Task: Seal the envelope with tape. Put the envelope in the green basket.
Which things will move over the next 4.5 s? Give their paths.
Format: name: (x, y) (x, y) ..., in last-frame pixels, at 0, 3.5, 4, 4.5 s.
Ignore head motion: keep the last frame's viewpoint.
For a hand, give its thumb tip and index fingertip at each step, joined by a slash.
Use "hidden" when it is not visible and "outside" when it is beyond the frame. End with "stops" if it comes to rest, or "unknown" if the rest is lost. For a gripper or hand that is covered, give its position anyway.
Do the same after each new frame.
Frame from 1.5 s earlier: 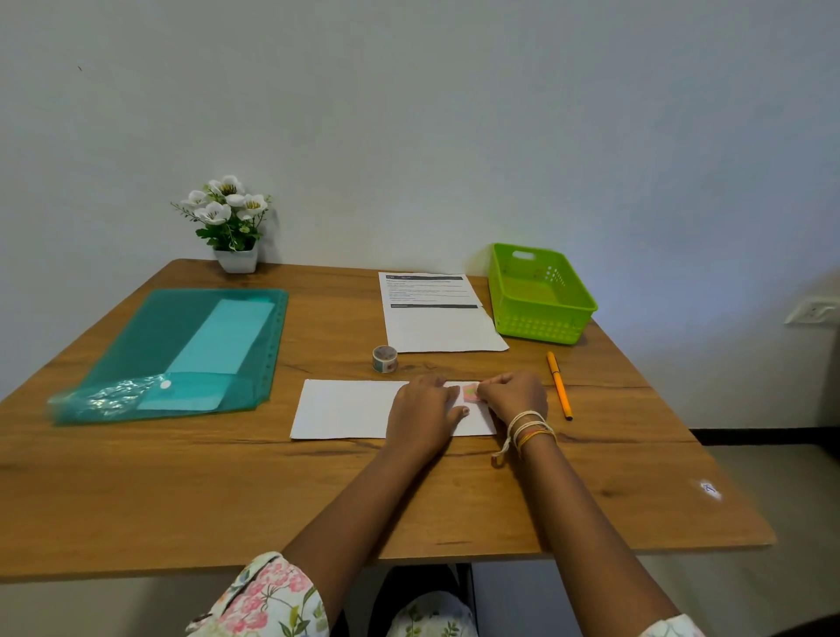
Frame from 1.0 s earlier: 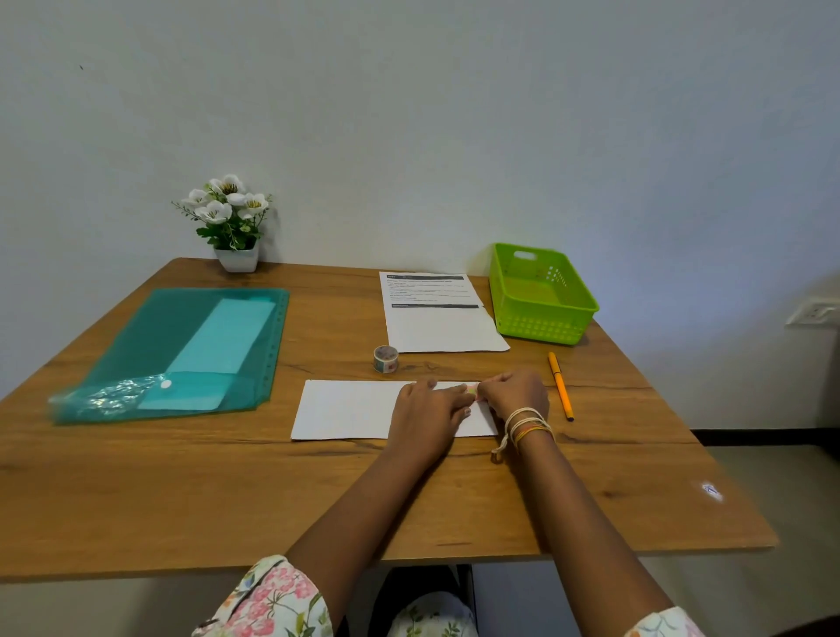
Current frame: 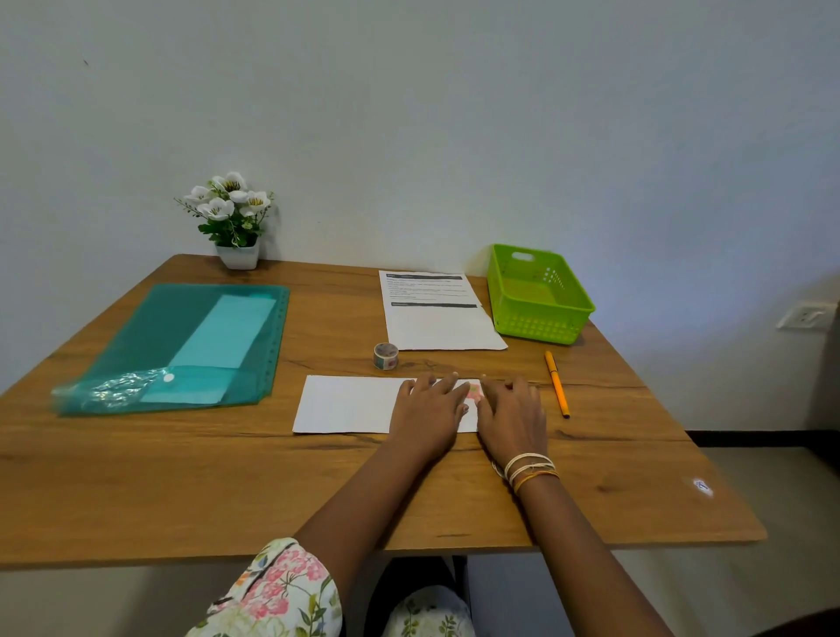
white envelope with pink tape: (391, 405) hidden (530, 293) (530, 293)

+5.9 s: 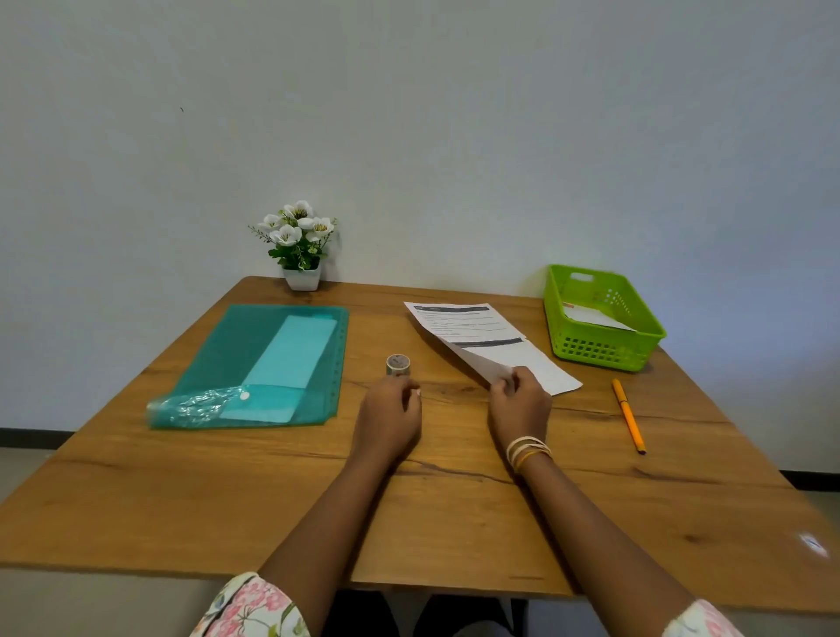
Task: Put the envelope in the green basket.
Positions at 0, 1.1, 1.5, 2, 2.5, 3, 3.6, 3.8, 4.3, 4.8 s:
printed sheet of paper: (488, 345) (495, 411) (500, 411) (518, 414) (517, 410) (515, 407) (516, 406) (521, 414) (515, 412) (496, 415)
left hand: (417, 387)/(420, 383) (399, 403)/(409, 390) (390, 389)/(403, 379) (445, 412)/(446, 403) (455, 417)/(451, 405) (432, 406)/(435, 403) (474, 408)/(475, 390) (482, 413)/(484, 400) (480, 423)/(476, 402) (454, 417)/(447, 385)
right hand: (504, 378)/(502, 381) (444, 429)/(445, 404) (466, 433)/(465, 410) (487, 415)/(481, 406) (480, 429)/(481, 414) (480, 427)/(481, 414) (488, 404)/(472, 398) (489, 402)/(479, 416) (515, 425)/(520, 402) (496, 423)/(508, 401)

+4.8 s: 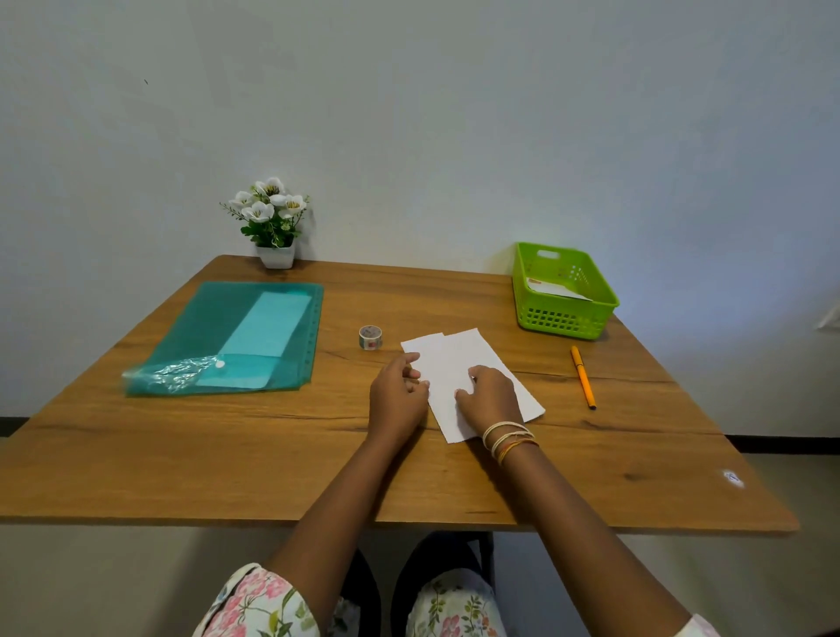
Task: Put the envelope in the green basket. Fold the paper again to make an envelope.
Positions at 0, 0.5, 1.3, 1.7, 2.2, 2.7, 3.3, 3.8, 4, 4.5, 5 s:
printed sheet of paper: (462, 378) (461, 373) (450, 383) (450, 393) (450, 390) (446, 389) (473, 365) (462, 364) stops
teal plastic folder: (239, 336) (239, 336) (239, 336) (239, 336) (239, 336) (239, 336) (239, 336) (239, 336) (236, 335) (281, 342) (286, 341)
white envelope with yellow flap strip: (261, 336) (261, 336) (261, 336) (261, 336) (261, 336) (261, 336) (261, 336) (261, 336) (261, 336) (303, 333) (306, 335)
left hand: (423, 381)/(416, 351) (405, 381)/(410, 353) (424, 371)/(417, 341) (446, 391)/(442, 371) (436, 388)/(433, 362) (407, 386)/(399, 358) (411, 388)/(396, 361) (349, 383)/(342, 356) (309, 387)/(290, 357) (342, 391)/(338, 363) (278, 384)/(271, 364)
right hand: (461, 385)/(473, 366) (429, 407)/(457, 385) (483, 376)/(471, 359) (489, 395)/(475, 381) (446, 392)/(440, 368) (487, 392)/(493, 368) (455, 381)/(470, 357) (418, 392)/(415, 379) (387, 387)/(384, 376) (382, 381)/(377, 367) (310, 370)/(313, 334)

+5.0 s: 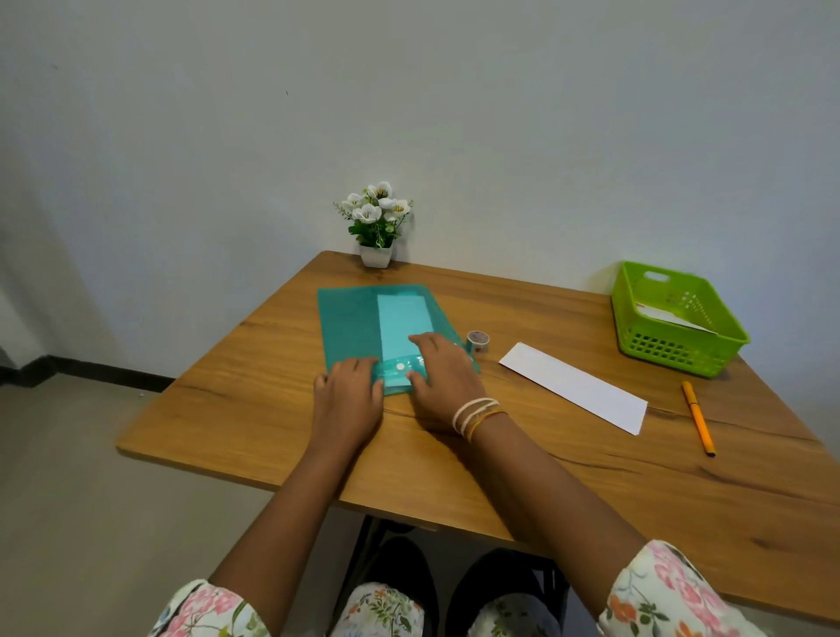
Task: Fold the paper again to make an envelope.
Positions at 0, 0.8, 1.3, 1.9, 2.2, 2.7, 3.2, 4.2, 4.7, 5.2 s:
teal plastic folder: (390, 338) (389, 343) (389, 343) (385, 349) (386, 351) (386, 345) (390, 337) (369, 329) (338, 321) (340, 322)
white envelope with yellow flap strip: (408, 335) (412, 336) (412, 336) (405, 331) (407, 332) (396, 352) (486, 325) (454, 354) (460, 348) (448, 350)
left hand: (378, 378)/(373, 358) (344, 348)/(360, 349) (368, 372)/(363, 367) (368, 366)/(367, 368) (363, 366)/(364, 367) (368, 371)/(369, 374) (373, 356)/(369, 391) (399, 381)/(394, 357) (397, 368)/(373, 353) (453, 383)/(461, 373)
right hand: (409, 369)/(413, 334) (431, 405)/(422, 397) (425, 388)/(420, 385) (424, 368)/(427, 378) (425, 370)/(423, 348) (435, 372)/(447, 372) (552, 278)/(551, 286) (477, 408)/(473, 390) (471, 395)/(470, 385) (486, 409)/(484, 404)

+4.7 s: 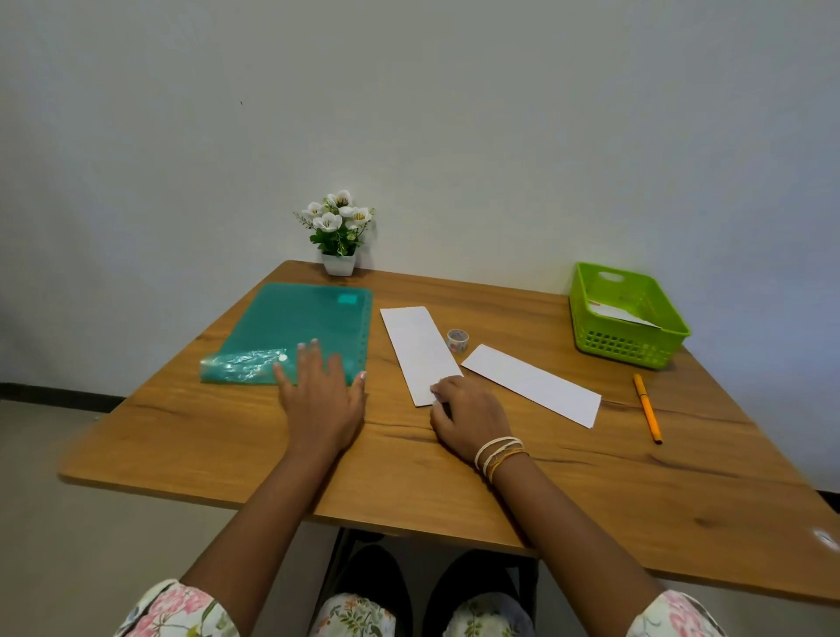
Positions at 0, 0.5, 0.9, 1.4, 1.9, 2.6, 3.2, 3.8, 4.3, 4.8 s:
printed sheet of paper: (532, 384) (532, 384) (532, 384) (532, 384) (525, 381) (524, 410) (497, 433) (490, 419) (497, 397) (472, 418)
white envelope with yellow flap strip: (420, 352) (408, 355) (412, 355) (412, 354) (415, 357) (413, 357) (411, 353) (396, 350) stops
left hand: (359, 375)/(335, 362) (415, 387)/(424, 377) (437, 400)/(423, 373) (436, 398)/(433, 394) (428, 400)/(435, 389) (437, 402)/(436, 386) (432, 403)/(436, 384) (432, 399)/(441, 378) (427, 402)/(439, 378) (421, 401)/(433, 376)
right hand: (432, 398)/(432, 388) (447, 411)/(446, 406) (460, 417)/(450, 411) (462, 411)/(450, 403) (521, 386)/(553, 379) (525, 400)/(537, 397) (499, 424)/(492, 420) (495, 405)/(480, 399) (503, 392)/(485, 389) (470, 406)/(475, 406)

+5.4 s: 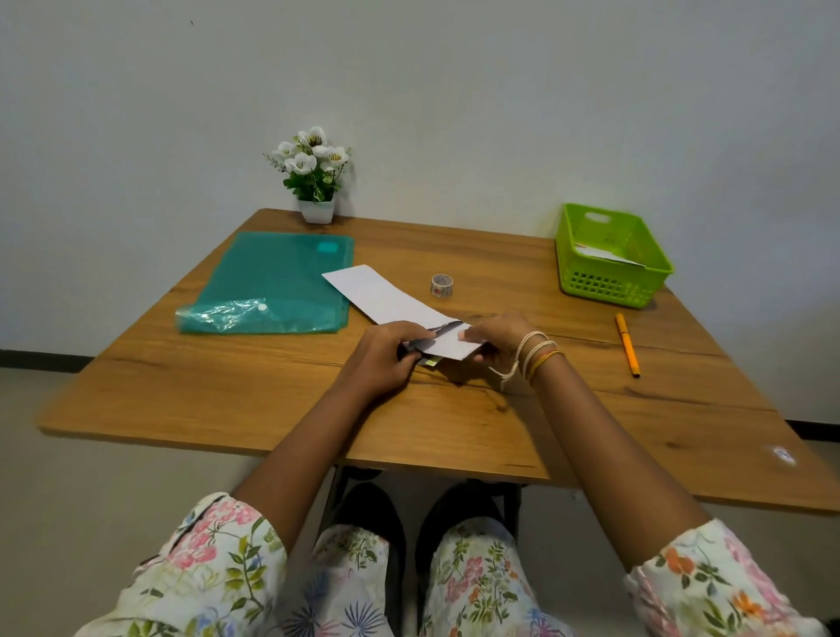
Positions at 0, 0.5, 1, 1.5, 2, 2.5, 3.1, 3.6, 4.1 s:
printed sheet of paper: (453, 344) (451, 337) (436, 341) (413, 350) (408, 357) (406, 355) hidden hidden hidden
left hand: (415, 354)/(429, 332) (414, 351)/(432, 328) (411, 343)/(433, 322) (382, 291)/(414, 308) (387, 300)/(418, 316) (382, 296)/(420, 313) (372, 291)/(427, 311) (372, 292)/(427, 309) (377, 289)/(433, 313)
right hand: (459, 343)/(467, 339) (468, 340)/(474, 329) (450, 336)/(456, 337) (430, 345)/(440, 339) (435, 342)/(436, 334) (429, 364)/(431, 355) (419, 366)/(411, 348) (419, 368)/(407, 342) (413, 361)/(405, 349)

